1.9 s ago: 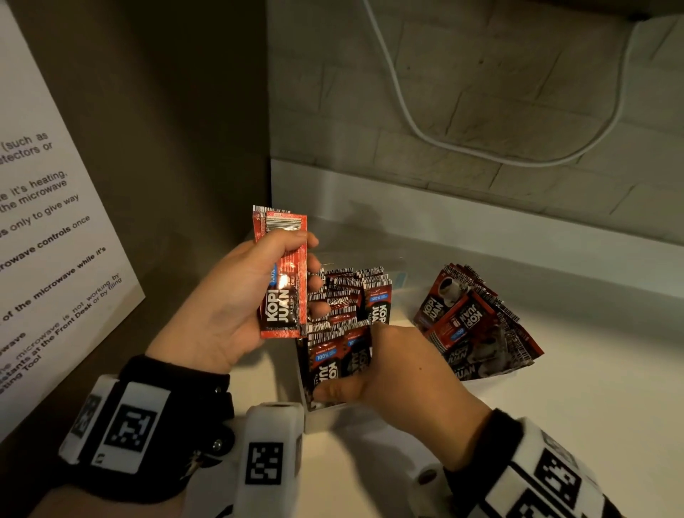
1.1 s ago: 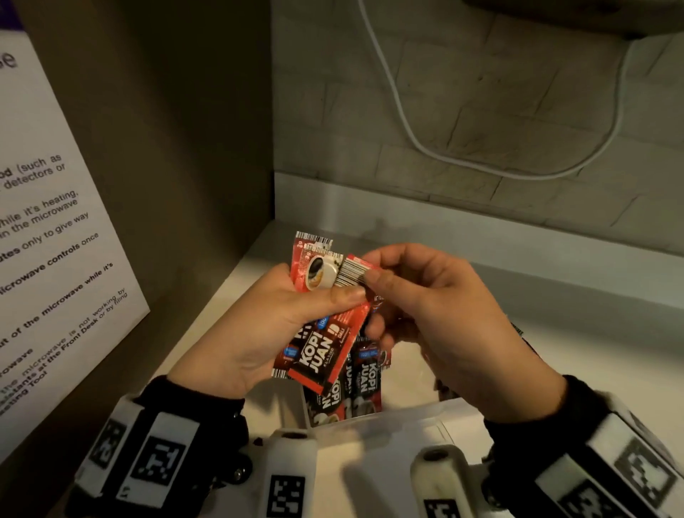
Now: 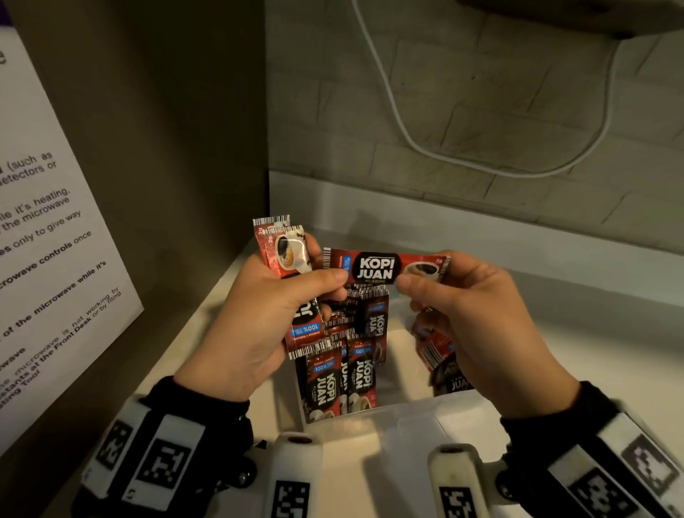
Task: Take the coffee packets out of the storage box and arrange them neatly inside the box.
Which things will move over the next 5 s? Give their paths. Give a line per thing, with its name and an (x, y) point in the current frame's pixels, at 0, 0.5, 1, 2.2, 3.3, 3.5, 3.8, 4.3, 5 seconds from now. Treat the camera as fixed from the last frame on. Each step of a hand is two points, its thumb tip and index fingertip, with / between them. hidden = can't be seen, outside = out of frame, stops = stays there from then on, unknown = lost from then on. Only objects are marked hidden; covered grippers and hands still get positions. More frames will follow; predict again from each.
small bunch of red coffee packets: (291, 286) (281, 285) (286, 287) (283, 287) (288, 283) (299, 279) (301, 293) (346, 297) (410, 335)
red and black Kopi Juan coffee packet: (385, 268) (407, 306) (380, 327) (371, 329) (371, 329) hidden hidden hidden hidden
red and black Kopi Juan coffee packet: (299, 294) (286, 291) (289, 294) (286, 294) (301, 297) (321, 317) (362, 290) (353, 289) (411, 337)
left hand: (345, 274)/(325, 252) (293, 239)/(308, 246) (302, 237)/(317, 251) (301, 235)/(313, 250) (331, 257)/(337, 255) (366, 290)/(359, 276) (312, 231)/(351, 269) (355, 332)/(380, 278) (361, 386)/(296, 269)
right hand: (396, 286)/(403, 279) (412, 320)/(404, 323) (383, 339)/(387, 339) (370, 345)/(370, 335) (397, 283)/(400, 265) (358, 257)/(362, 251) (393, 243)/(393, 245) (373, 262)/(381, 262) (409, 350)/(398, 319)

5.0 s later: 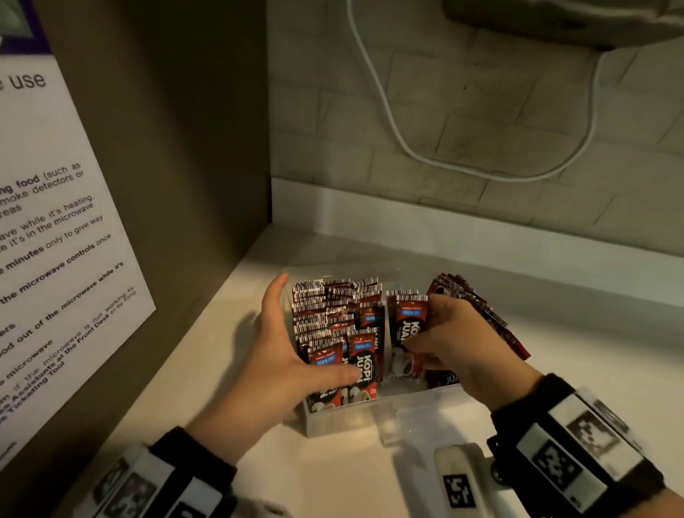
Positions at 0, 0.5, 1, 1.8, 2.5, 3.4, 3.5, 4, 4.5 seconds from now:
small bunch of red coffee packets: (407, 332) (379, 343) (374, 341) hidden hidden hidden hidden hidden hidden
red and black Kopi Juan coffee packet: (408, 333) (379, 343) (374, 341) (373, 345) (373, 345) hidden hidden hidden hidden
loose pile of dark red coffee packets: (478, 315) (478, 315) (478, 315) (478, 315) (478, 315) (484, 325) (486, 324) (480, 331) (473, 327)
left hand: (360, 378)/(298, 269) (360, 375)/(288, 280) (354, 357)/(312, 288) (355, 376)/(286, 291) (343, 391)/(290, 296) (506, 395)/(435, 271) (502, 385)/(434, 269) (462, 334)/(443, 308) (456, 326)/(440, 303)
right hand: (406, 346)/(396, 317) (374, 350)/(377, 330) (372, 346)/(366, 329) (372, 341)/(383, 311) (364, 348)/(379, 317) (493, 268)/(480, 263) (486, 271)/(476, 257) (466, 319)/(452, 271) (461, 350)/(447, 279)

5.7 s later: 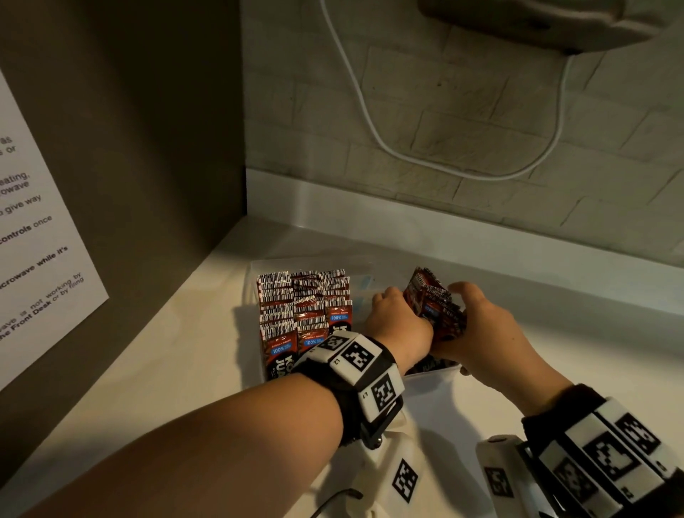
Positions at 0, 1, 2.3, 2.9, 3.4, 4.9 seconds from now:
loose pile of dark red coffee packets: (435, 318) (435, 321) (432, 337) stops
thick bunch of red coffee packets: hidden (402, 301) (389, 277) (373, 269) (358, 274) (366, 288)
left hand: (422, 318)/(404, 297) (409, 312)/(413, 300) (404, 271)/(414, 276) (397, 254)/(407, 261) (382, 262)/(387, 263) (399, 259)/(396, 279)
right hand: (426, 343)/(445, 289) (437, 354)/(459, 293) (432, 302)/(458, 284) (403, 282)/(417, 271) (395, 347)/(382, 350) (450, 312)/(426, 316)

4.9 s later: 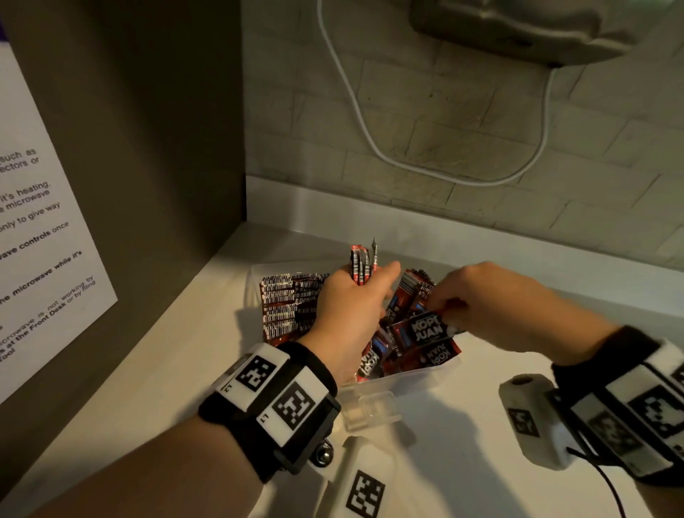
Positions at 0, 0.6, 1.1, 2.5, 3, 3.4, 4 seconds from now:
loose pile of dark red coffee packets: (419, 329) (419, 329) (419, 329) (421, 301) (420, 302) (406, 322) (406, 316)
thick bunch of red coffee packets: (364, 288) (369, 295) (289, 270) (336, 351) stops
left hand: (395, 260)/(393, 280) (416, 274)/(421, 274) (326, 251)/(327, 241) (367, 341)/(368, 337) stops
right hand: (444, 311)/(422, 315) (403, 261)/(417, 219) (385, 338)/(370, 316) (359, 345)/(359, 349) (357, 332)/(351, 318) (395, 324)/(383, 312) (414, 356)/(396, 353)

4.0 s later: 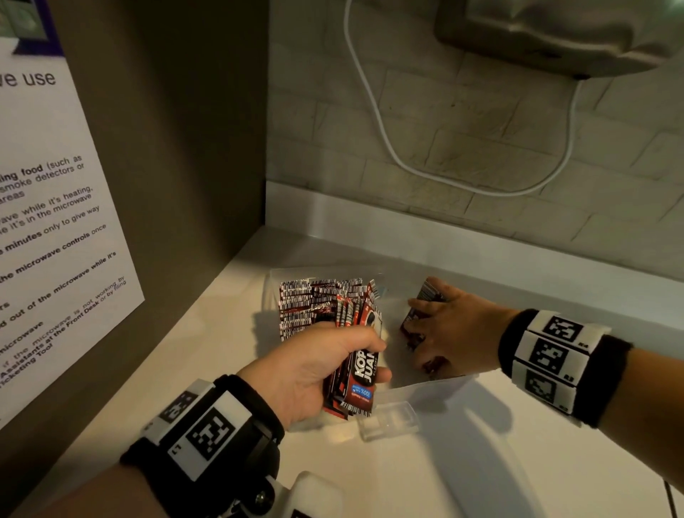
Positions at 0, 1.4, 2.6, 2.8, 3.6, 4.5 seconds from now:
loose pile of dark red coffee packets: (425, 326) hidden (458, 339) stops
thick bunch of red coffee packets: (355, 358) (347, 305) (262, 258) (269, 270) (288, 261) (331, 292)
red and black Kopi Juan coffee packet: hidden (361, 308) (376, 334) (369, 307) (349, 357) hidden
red and black Kopi Juan coffee packet: hidden hidden hidden hidden (295, 252) (386, 263)
left hand: (387, 352)/(384, 342) (385, 289)/(388, 285) (299, 231)/(289, 226) (304, 260)/(298, 239) (316, 235)/(316, 233) (387, 306)/(379, 284)
right hand: (431, 367)/(412, 363) (362, 258)/(352, 272) (405, 296)/(401, 303) (407, 289)/(408, 291) (361, 365)/(367, 363) (424, 243)/(432, 244)

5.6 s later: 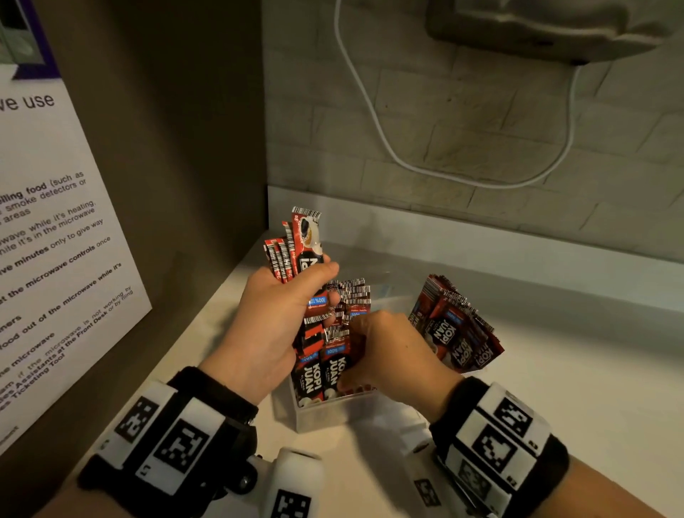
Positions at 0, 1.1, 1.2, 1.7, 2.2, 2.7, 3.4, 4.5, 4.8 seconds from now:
thick bunch of red coffee packets: (301, 280) (310, 287) (302, 277) (305, 279) (311, 293) (311, 298) (328, 318) (305, 289) (308, 289)
red and black Kopi Juan coffee packet: (310, 262) (375, 280) (370, 279) (406, 287) (381, 309) (379, 308) (380, 307) hidden hidden
red and black Kopi Juan coffee packet: hidden (315, 271) (303, 259) (307, 263) (313, 276) (316, 282) (378, 260) (384, 311) (386, 310)
left hand: (340, 262)/(337, 260) (360, 281)/(352, 266) (350, 260)/(342, 251) (348, 248)/(339, 250) (352, 264)/(345, 265) (356, 271)/(350, 274) (361, 264)/(369, 276) (329, 243)/(329, 257) (334, 244)/(334, 257)
right hand: (336, 386)/(332, 347) (405, 268)/(416, 264) (403, 295)/(414, 281) (410, 286)/(404, 276) (384, 298)/(389, 302) (373, 298)/(386, 306) (411, 226)/(420, 238) (378, 317)/(385, 317) (374, 310)/(383, 315)

